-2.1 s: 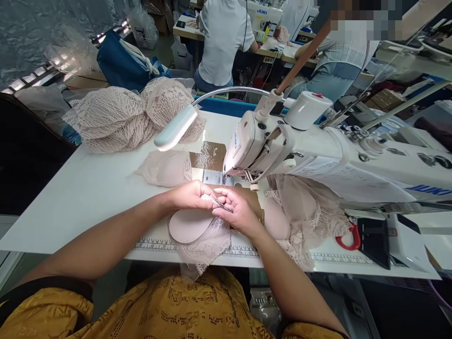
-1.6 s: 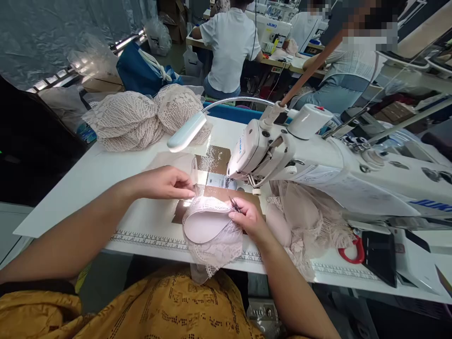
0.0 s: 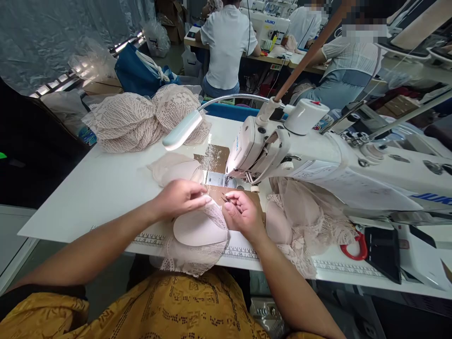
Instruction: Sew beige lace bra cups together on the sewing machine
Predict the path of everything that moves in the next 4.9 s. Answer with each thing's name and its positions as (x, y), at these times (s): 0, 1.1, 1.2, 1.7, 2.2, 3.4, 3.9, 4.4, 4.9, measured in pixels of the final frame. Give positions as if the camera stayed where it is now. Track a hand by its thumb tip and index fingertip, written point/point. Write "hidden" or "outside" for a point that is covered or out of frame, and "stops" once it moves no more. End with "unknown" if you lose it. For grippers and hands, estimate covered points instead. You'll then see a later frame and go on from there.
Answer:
metal thread snips: (228, 200) (217, 198) (216, 198) (216, 199) (216, 199) (217, 197) (216, 199) (216, 200) (211, 198)
beige lace bra cup: (199, 234) (221, 240) (221, 240) (222, 240) (222, 240) (227, 249) stops
beige lace bra cup: (174, 171) (169, 216) (169, 216) (174, 218) (177, 217) (178, 214) (181, 212) (182, 213) (180, 217)
left hand: (210, 198)/(204, 200) (195, 188)/(205, 182) (201, 196)/(212, 185) (209, 201)/(207, 204) (210, 200)/(204, 204) (202, 200)/(199, 198) (207, 199)/(207, 202) (208, 201)/(208, 204) (210, 205)/(198, 208)
right hand: (222, 206)/(222, 197) (205, 198)/(211, 205) (207, 199)/(210, 206) (220, 194)/(214, 189) (211, 201)/(209, 196) (206, 199)/(209, 200) (213, 197)/(210, 192) (209, 202)/(208, 197) (208, 202)/(209, 200)

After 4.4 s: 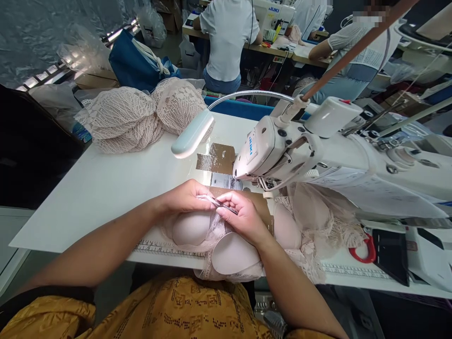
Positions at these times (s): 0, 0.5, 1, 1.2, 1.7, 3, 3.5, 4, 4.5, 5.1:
metal thread snips: (225, 206) (219, 204) (221, 205) (226, 205) (235, 204) (234, 204) (235, 206) (235, 206) (234, 207) (229, 210)
beige lace bra cup: (192, 227) (191, 232) (193, 235) (199, 226) (211, 207) (212, 191) (212, 190) (211, 189) (210, 185) (211, 182)
left hand: (217, 208)/(216, 210) (219, 212)/(206, 214) (220, 213)/(213, 212) (215, 209)/(210, 209) (205, 176)/(206, 174) (227, 199)/(231, 185) (222, 196)/(231, 184) (221, 194)/(231, 187) (222, 195)/(231, 189) (226, 199)/(233, 194)
right hand: (217, 209)/(216, 202) (216, 208)/(216, 205) (212, 211)/(219, 203) (222, 204)/(229, 206) (239, 209)/(228, 202) (238, 208)/(232, 203) (237, 207)/(229, 198) (238, 208)/(229, 195) (237, 206)/(229, 194) (234, 209)/(227, 202)

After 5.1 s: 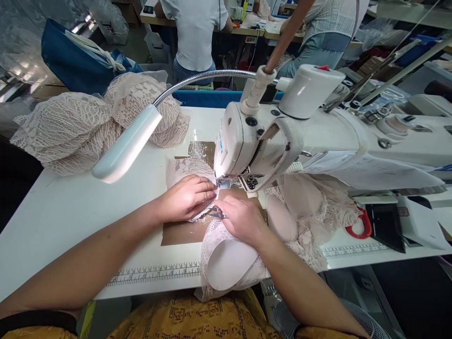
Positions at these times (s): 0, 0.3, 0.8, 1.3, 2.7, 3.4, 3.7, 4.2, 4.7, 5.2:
metal thread snips: (218, 213) (218, 213) (219, 207) (219, 214) (254, 236) (187, 214) hidden hidden hidden (362, 258)
beige lace bra cup: (231, 262) (231, 262) (231, 262) (231, 262) (229, 260) (172, 239) (124, 94) (142, 105) (140, 99) (140, 99)
beige lace bra cup: (192, 186) (192, 186) (190, 184) (189, 184) (181, 183) (114, 236) outside (73, 129) (61, 126) (61, 126)
beige lace bra cup: hidden hidden hidden hidden hidden hidden hidden hidden (311, 217) (432, 291)
left hand: (210, 203)/(218, 196) (210, 209)/(216, 205) (212, 207)/(219, 195) (210, 209)/(215, 202) (205, 200)/(204, 189) (101, 221)/(89, 229) outside (84, 142)/(57, 105) (78, 192)/(83, 175) (263, 261)/(263, 240)
right hand: (223, 211)/(214, 204) (223, 209)/(215, 204) (228, 207)/(217, 197) (224, 210)/(216, 204) (245, 244)/(252, 241) (172, 221)/(166, 215) (108, 124)/(93, 102) (159, 158)/(141, 144) (291, 213)/(291, 202) (343, 245)/(340, 250)

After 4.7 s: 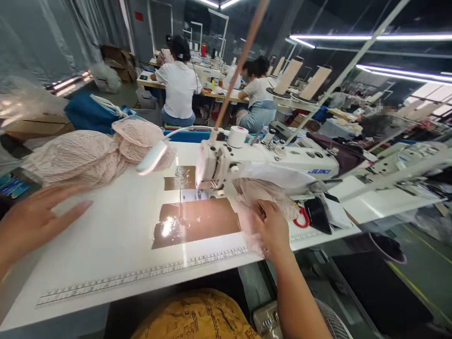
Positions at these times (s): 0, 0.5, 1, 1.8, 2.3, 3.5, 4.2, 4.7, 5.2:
metal thread snips: hidden (284, 227) (277, 289) (208, 261) (164, 244) (240, 230) stops
beige lace bra cup: (256, 202) (262, 209) (222, 244) (147, 246) (156, 252) (89, 233) (99, 229) stops
beige lace bra cup: hidden hidden hidden hidden hidden (250, 249) (181, 295) stops
left hand: (90, 199)/(92, 188) (230, 233)/(232, 225) (262, 243)/(263, 257) (152, 258)/(158, 231) (160, 282)/(172, 239) (138, 248)/(137, 218) (172, 327)/(188, 274) (173, 277)/(177, 258) (183, 269)/(189, 273)
right hand: (252, 210)/(252, 204) (279, 221)/(279, 225) (272, 295)/(263, 288) (232, 250)/(218, 242) (160, 261)/(154, 260) (233, 274)/(229, 253) (184, 300)/(186, 297) (193, 279)/(191, 244) (195, 276)/(187, 286)

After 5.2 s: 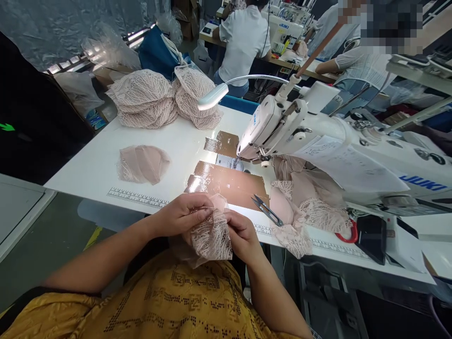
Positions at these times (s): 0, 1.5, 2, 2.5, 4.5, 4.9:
beige lace bra cup: (206, 231) (220, 231) (224, 201) (208, 209) (213, 235) (217, 239)
right hand: (221, 223)/(211, 228) (224, 248)/(218, 231) (244, 207)/(234, 213) (241, 208)/(231, 211) (222, 237)/(218, 230) (233, 242)/(230, 238)

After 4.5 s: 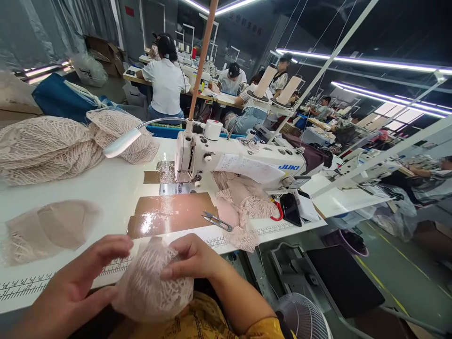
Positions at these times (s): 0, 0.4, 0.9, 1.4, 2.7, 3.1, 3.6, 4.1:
beige lace bra cup: (154, 281) (165, 280) (159, 264) (159, 262) (163, 252) (125, 208) (156, 204) (156, 207)
right hand: (163, 277)/(162, 270) (176, 277)/(177, 272) (160, 263)/(161, 270) (162, 250)/(165, 254) (167, 228)/(173, 234) (189, 207)/(188, 207) (186, 204)/(178, 207) (189, 205)/(179, 206)

